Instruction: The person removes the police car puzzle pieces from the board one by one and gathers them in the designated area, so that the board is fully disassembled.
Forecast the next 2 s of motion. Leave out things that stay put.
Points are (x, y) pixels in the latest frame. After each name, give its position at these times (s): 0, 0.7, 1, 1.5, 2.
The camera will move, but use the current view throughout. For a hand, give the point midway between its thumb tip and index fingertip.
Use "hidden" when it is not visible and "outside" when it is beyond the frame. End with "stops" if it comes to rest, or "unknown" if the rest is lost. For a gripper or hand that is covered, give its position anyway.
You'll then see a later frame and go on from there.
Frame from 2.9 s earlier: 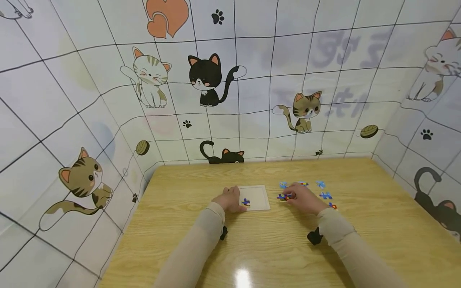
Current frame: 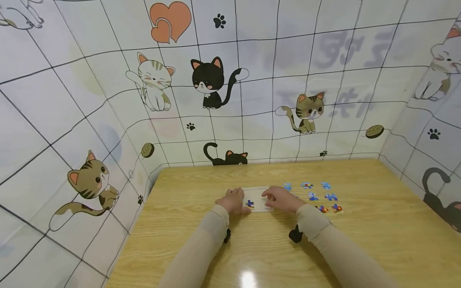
blue and yellow puzzle piece: (250, 204) (250, 204) (250, 203) (250, 202) (263, 198)
right hand: (266, 201) (254, 207) (254, 206) (253, 206) (267, 200)

